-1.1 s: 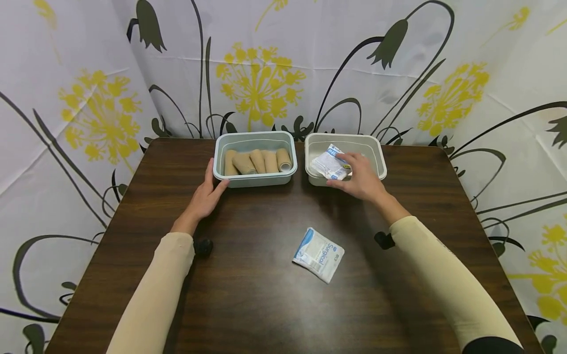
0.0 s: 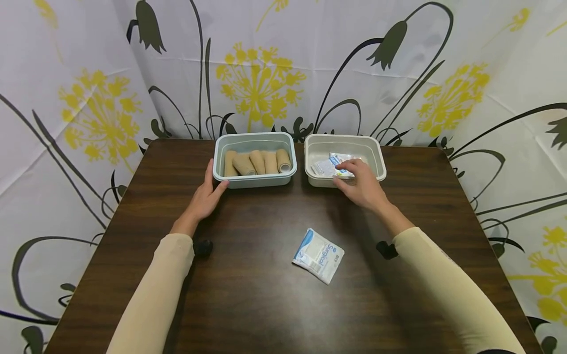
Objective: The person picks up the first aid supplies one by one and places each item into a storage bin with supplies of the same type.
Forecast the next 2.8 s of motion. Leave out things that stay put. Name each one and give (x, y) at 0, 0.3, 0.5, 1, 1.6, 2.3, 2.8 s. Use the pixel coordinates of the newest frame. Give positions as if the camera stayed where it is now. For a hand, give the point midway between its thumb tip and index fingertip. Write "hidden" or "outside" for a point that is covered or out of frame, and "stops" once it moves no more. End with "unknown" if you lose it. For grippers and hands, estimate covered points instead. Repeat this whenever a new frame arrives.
white and blue surgical pad packet: (319, 256) (319, 256) (319, 256) (319, 256) (318, 256) (325, 225) (341, 174)
right hand: (323, 174) (319, 201) (312, 228) (304, 259) (304, 262) (313, 232) (328, 183)

